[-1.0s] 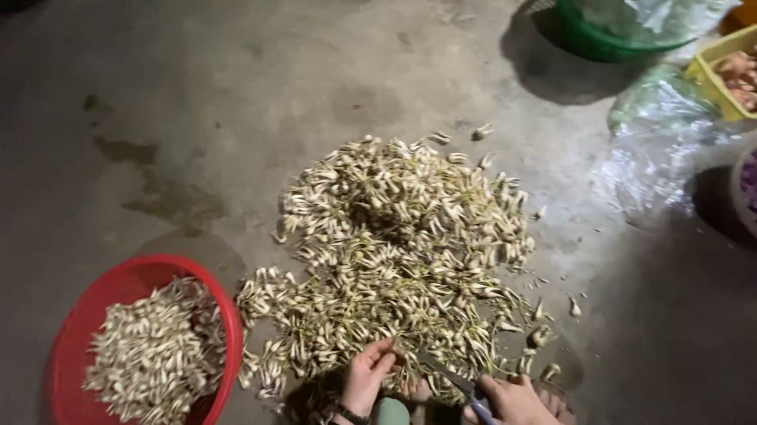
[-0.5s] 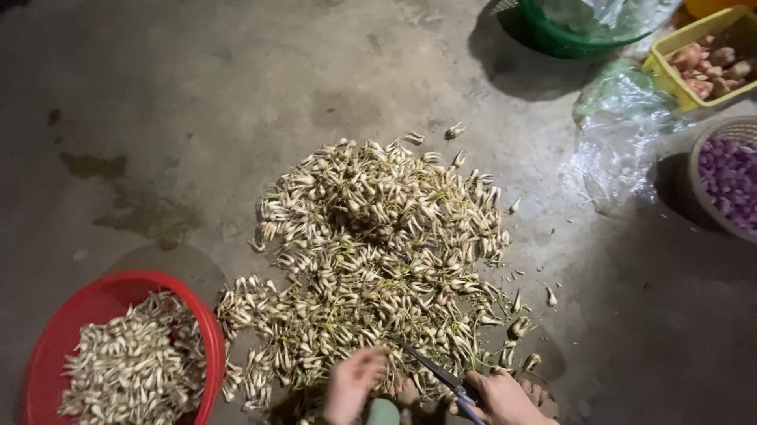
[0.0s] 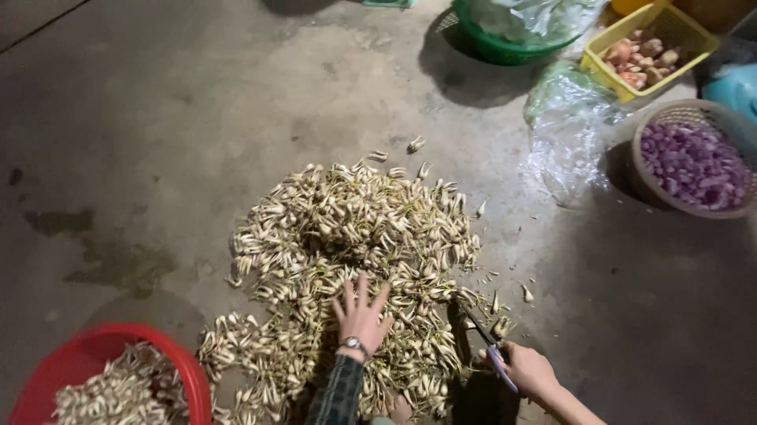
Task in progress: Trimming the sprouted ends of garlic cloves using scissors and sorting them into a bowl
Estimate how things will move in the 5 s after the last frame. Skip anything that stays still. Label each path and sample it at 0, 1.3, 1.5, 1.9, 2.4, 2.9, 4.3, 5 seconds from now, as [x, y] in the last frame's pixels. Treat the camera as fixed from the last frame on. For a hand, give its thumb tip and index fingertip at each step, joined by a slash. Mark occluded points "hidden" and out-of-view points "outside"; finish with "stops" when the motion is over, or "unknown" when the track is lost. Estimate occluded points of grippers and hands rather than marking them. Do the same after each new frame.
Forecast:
scissors with purple handles: [490, 345] [474, 360] [477, 364] [509, 347] [516, 346] [508, 348] [525, 346] [512, 352]
sprouted garlic clove: hidden hidden hidden [452, 287] [459, 289] [464, 311] hidden hidden
left hand: [387, 318]/[378, 284] [426, 343]/[426, 321] [427, 341]/[430, 332] [445, 286]/[443, 285] [457, 297]/[456, 292] [465, 321]/[469, 319] [478, 280]/[474, 281] [456, 307]/[457, 303]
right hand: [483, 357]/[505, 363] [476, 389]/[501, 379] [475, 393]/[500, 382] [504, 371]/[531, 380] [518, 371]/[540, 376] [506, 377]/[532, 380] [528, 375]/[527, 383] [514, 376]/[526, 381]

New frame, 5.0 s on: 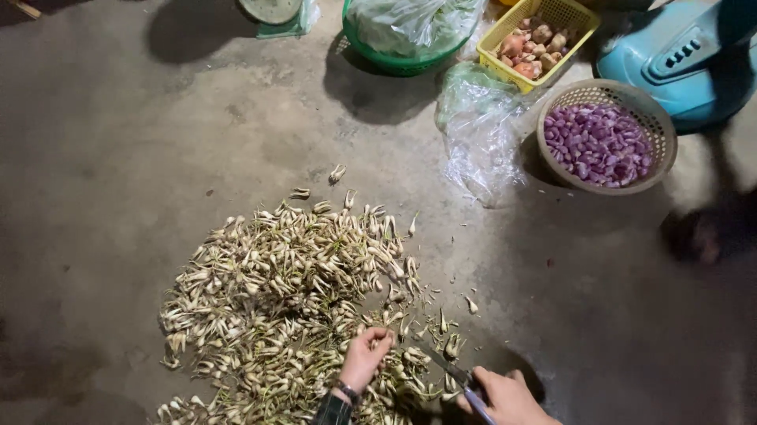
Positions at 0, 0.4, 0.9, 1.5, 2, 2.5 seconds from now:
scissors with purple handles: [454, 372] [427, 381] [446, 363] [416, 377] [405, 384] [413, 373]
sprouted garlic clove: [389, 334] [376, 359] hidden hidden hidden hidden
left hand: [392, 341]/[393, 335] [377, 373]/[377, 361] [178, 423]/[198, 415] [259, 345]/[259, 326] [303, 372]/[298, 362] [218, 371]/[220, 353]
right hand: [459, 398]/[473, 398] [434, 411]/[455, 403] [452, 385]/[465, 392] [426, 402]/[444, 401] [414, 411]/[429, 397] [424, 399]/[437, 391]

